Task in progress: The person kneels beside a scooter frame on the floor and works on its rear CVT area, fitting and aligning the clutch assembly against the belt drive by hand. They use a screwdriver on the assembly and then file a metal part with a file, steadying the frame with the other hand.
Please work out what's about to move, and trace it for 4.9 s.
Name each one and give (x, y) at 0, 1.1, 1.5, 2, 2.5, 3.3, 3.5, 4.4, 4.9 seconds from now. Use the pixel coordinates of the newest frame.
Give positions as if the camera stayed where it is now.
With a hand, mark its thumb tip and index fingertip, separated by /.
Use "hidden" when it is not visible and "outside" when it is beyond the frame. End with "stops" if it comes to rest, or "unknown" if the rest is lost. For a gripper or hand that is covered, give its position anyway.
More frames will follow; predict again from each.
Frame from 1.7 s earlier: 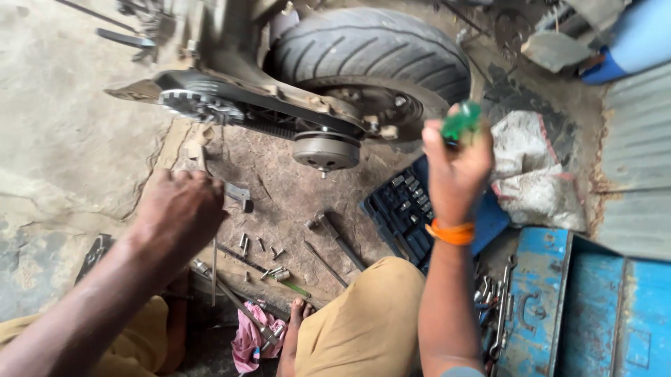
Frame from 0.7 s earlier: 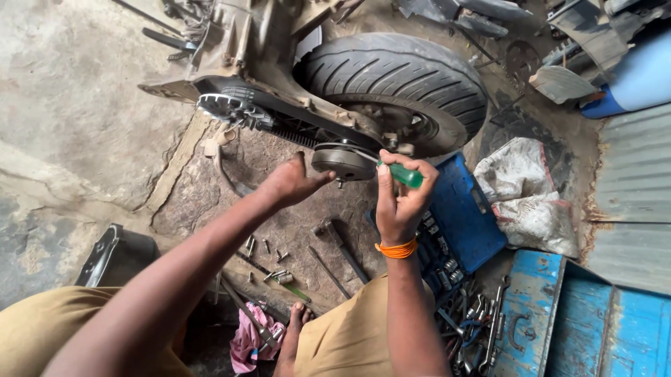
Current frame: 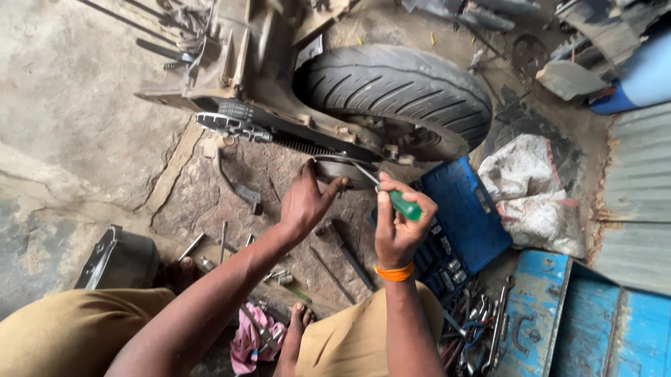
green-handled screwdriver: (390, 194) (432, 179) (415, 176) (414, 170) (448, 198) (278, 250) stops
round metal clutch assembly: (346, 173) (347, 170) (347, 170) (347, 170) (347, 170) (347, 170) (347, 170) (357, 184) (350, 177)
left hand: (343, 178)/(314, 166) (325, 59)/outside (329, 52)/outside (331, 53)/(292, 19) (324, 54)/(284, 43) (328, 53)/(304, 57) (329, 61)/(307, 65) (319, 152)/(323, 164) (308, 152)/(312, 153)
right hand: (382, 194)/(405, 195) (431, 179)/(457, 179) (407, 181)/(432, 176) (403, 173)/(428, 168) (454, 188)/(473, 186) (342, 225)/(340, 221) (386, 190)/(379, 187) (406, 186)/(396, 177) (396, 180)/(391, 172)

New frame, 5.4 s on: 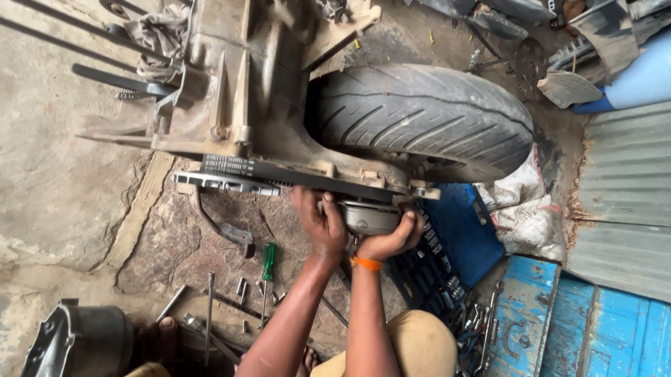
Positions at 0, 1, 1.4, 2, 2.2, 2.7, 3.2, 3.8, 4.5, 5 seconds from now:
round metal clutch assembly: (370, 217) (376, 225) (376, 229) (375, 226) (373, 226) (371, 229) (371, 229) (366, 229) (336, 182) (336, 182)
black drive belt: (299, 179) (313, 216) (311, 216) (313, 201) (311, 202) (307, 201) (311, 203) (305, 200) (305, 155) (305, 155)
left hand: (328, 191)/(329, 198) (334, 206)/(338, 201) (336, 206)/(346, 205) (331, 201)/(337, 198) (330, 202)/(336, 202) (327, 210)/(338, 204) (316, 200)/(329, 197) (303, 208)/(317, 207) (305, 217)/(305, 212) outside
right hand: (412, 215)/(398, 205) (403, 217)/(402, 207) (389, 210)/(403, 213) (417, 219)/(400, 204) (415, 219)/(395, 200) (383, 231)/(382, 212) (392, 233)/(380, 211) (398, 236)/(376, 210) (364, 243)/(346, 233) (359, 239)/(350, 230)

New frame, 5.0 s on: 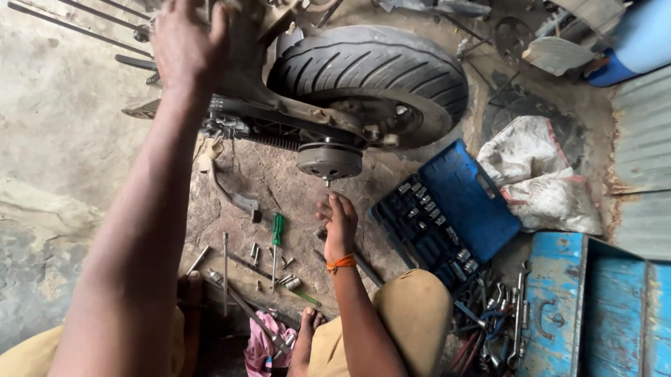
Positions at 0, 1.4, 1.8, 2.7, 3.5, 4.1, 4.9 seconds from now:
round metal clutch assembly: (329, 160) (331, 161) (336, 158) (352, 172) (348, 178) (355, 184) (358, 188)
black drive belt: (278, 118) (278, 118) (278, 118) (289, 128) (290, 143) (297, 155) (301, 167)
left hand: (219, 7)/outside (219, 12)/(213, 33) (219, 8)/(216, 32) (310, 144)/(304, 135) (319, 156)/(306, 141) (324, 167)/(319, 150) (330, 168)/(329, 173)
right hand: (335, 196)/(330, 192) (352, 150)/(368, 147) (342, 158)/(368, 153) (377, 163)/(364, 153) (367, 145)/(390, 121) (371, 155)/(378, 121) (360, 150)/(373, 111)

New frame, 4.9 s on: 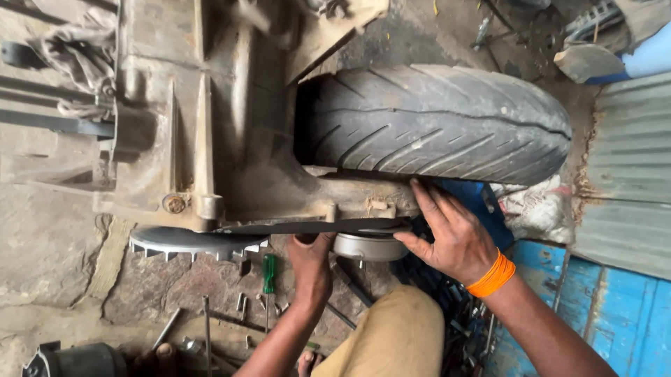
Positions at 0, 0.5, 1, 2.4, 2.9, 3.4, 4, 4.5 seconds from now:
round metal clutch assembly: (370, 245) (368, 252) (366, 252) (368, 250) (365, 254) (362, 250) (372, 231) (359, 227)
black drive belt: (299, 227) (302, 243) (300, 242) (306, 230) (307, 231) (302, 223) (293, 209) (293, 209)
metal timing chain: (27, 195) (27, 195) (27, 195) (27, 195) (27, 195) (27, 195) (27, 195) outside
left hand: (338, 229)/(329, 218) (335, 240)/(341, 240) (335, 239)/(336, 231) (348, 246)/(350, 225) (350, 250)/(353, 233) (341, 251)/(346, 228) (133, 206)/(141, 193) (33, 139)/(16, 124)
right hand: (395, 236)/(416, 179) (387, 235)/(413, 181) (384, 236)/(413, 180) (387, 238)/(385, 222) (367, 239)/(372, 224) (389, 242)/(383, 228) (401, 224)/(397, 213) (389, 221)/(383, 211)

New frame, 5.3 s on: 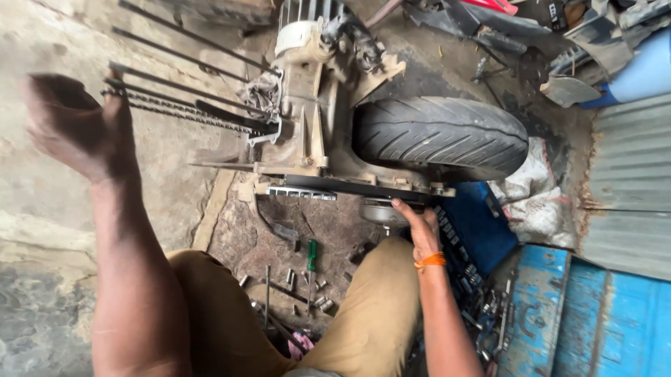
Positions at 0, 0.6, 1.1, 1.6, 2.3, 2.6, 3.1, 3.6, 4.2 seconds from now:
metal timing chain: (178, 110) (177, 104) (163, 104) (176, 107) (178, 104) (171, 113) (180, 106) (176, 102) (174, 101)
left hand: (104, 80)/(78, 88) (108, 90)/(80, 89) (97, 65)/(99, 58) (120, 73)/(115, 80) (123, 81)/(106, 76) (119, 77)/(106, 63) (133, 79)/(104, 75) (127, 77)/(114, 79) (127, 75)/(110, 70)
right hand: (396, 204)/(404, 198) (410, 203)/(408, 198) (366, 202)/(416, 199) (403, 207)/(403, 200) (415, 206)/(408, 197) (375, 218)/(416, 203) (387, 205)/(406, 203) (421, 199)/(415, 193) (377, 221)/(395, 216)

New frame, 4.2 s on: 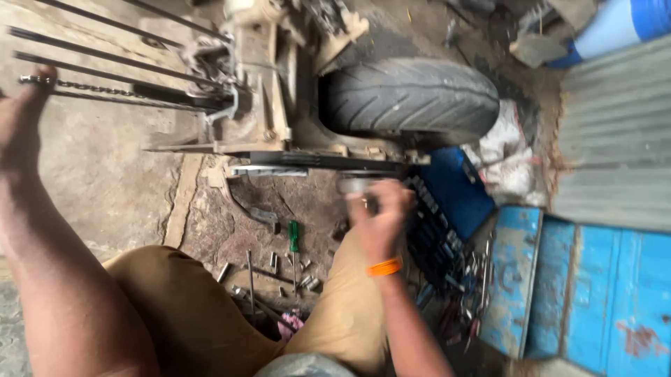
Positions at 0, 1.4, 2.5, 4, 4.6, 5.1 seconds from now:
metal timing chain: (115, 95) (109, 97) (110, 100) (112, 96) (124, 101) (100, 102)
left hand: (52, 70)/(34, 68) (41, 80)/(44, 73) (45, 77)/(49, 74) (50, 73)/(5, 68) (56, 101)/(24, 86) (34, 77)/(37, 72)
right hand: (350, 196)/(369, 189) (388, 172)/(382, 166) (369, 183)/(401, 171) (364, 171)/(374, 160) (395, 174)/(389, 170) (333, 206)/(343, 196)

